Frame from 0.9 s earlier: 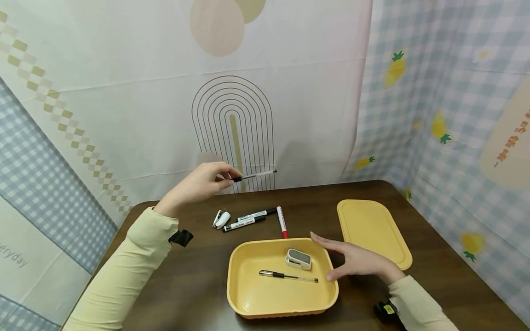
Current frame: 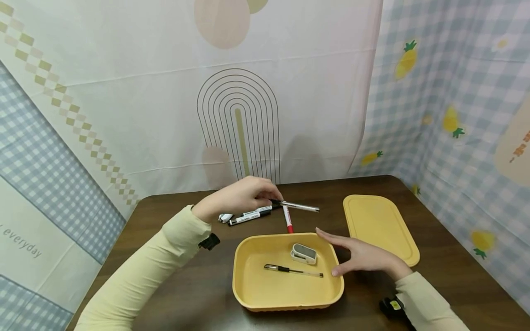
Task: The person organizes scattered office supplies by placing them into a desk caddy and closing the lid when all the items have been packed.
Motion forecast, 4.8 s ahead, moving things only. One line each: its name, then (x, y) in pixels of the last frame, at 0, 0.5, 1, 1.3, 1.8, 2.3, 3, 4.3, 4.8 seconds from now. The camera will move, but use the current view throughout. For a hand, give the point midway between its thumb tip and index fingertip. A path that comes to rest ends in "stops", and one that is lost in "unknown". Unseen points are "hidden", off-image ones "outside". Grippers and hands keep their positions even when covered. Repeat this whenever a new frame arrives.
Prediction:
clear gel pen with black cap: (291, 205) (298, 225) (299, 244) (296, 253) (292, 262) (289, 276) (288, 274) (282, 286) (282, 286)
left hand: (279, 202) (285, 221) (288, 236) (286, 245) (282, 256) (279, 270) (280, 269) (270, 203) (261, 181)

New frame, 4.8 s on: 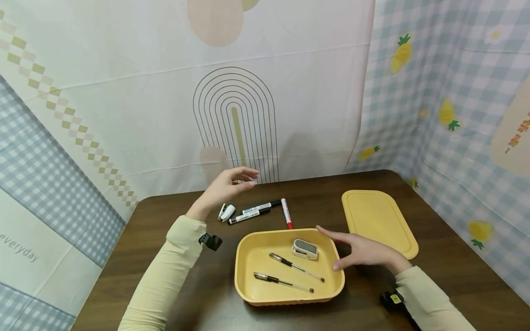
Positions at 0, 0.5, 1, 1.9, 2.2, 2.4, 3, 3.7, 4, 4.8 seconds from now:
left hand: (259, 179) (254, 181) (256, 192) (252, 209) (251, 211) (251, 212) (249, 216) stops

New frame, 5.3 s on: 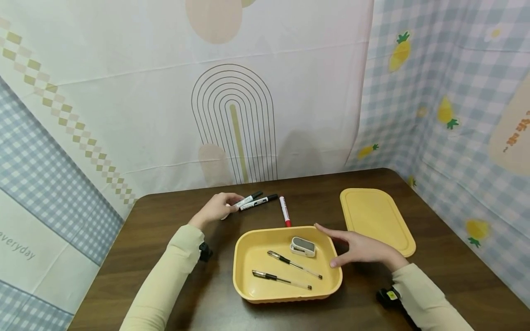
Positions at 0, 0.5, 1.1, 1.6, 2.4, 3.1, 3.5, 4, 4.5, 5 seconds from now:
white marker with black cap: (245, 200) (240, 185) (259, 184) (272, 204) (284, 225) (298, 240) (298, 245) (300, 249) (298, 257) (297, 259)
left hand: (243, 203) (239, 188) (257, 186) (269, 206) (279, 224) (292, 239) (294, 242) (296, 246) (294, 253) (296, 256)

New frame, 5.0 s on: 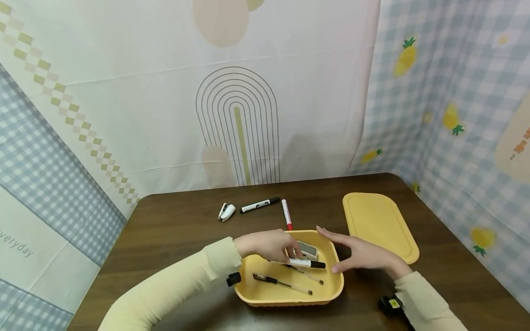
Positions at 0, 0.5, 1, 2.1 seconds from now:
white marker with black cap: (298, 262) (296, 282) stops
left hand: (298, 260) (299, 255) (299, 242) (278, 198)

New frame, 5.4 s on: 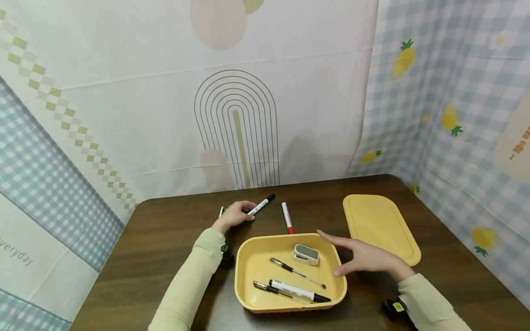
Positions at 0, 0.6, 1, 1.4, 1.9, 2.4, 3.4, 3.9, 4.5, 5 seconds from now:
white marker with black cap: (259, 207) (259, 207) (259, 207) (260, 208) (261, 205) (258, 200) (253, 173) (246, 161) (252, 156) (266, 159)
left hand: (258, 212) (257, 213) (257, 213) (256, 212) (253, 209) (251, 203) (244, 176) (237, 165) (243, 158) (256, 159)

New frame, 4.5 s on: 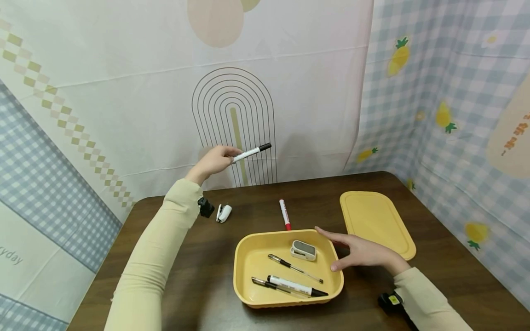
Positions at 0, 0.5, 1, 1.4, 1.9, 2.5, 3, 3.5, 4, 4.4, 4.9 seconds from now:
white marker with black cap: (249, 154) (264, 156) (273, 154) (284, 159) (294, 167) (292, 184) (301, 205) (302, 219) (302, 232) (303, 240) (303, 245)
left hand: (240, 156) (253, 157) (262, 155) (271, 159) (278, 166) (278, 181) (285, 200) (287, 214) (289, 224) (288, 231) (291, 236)

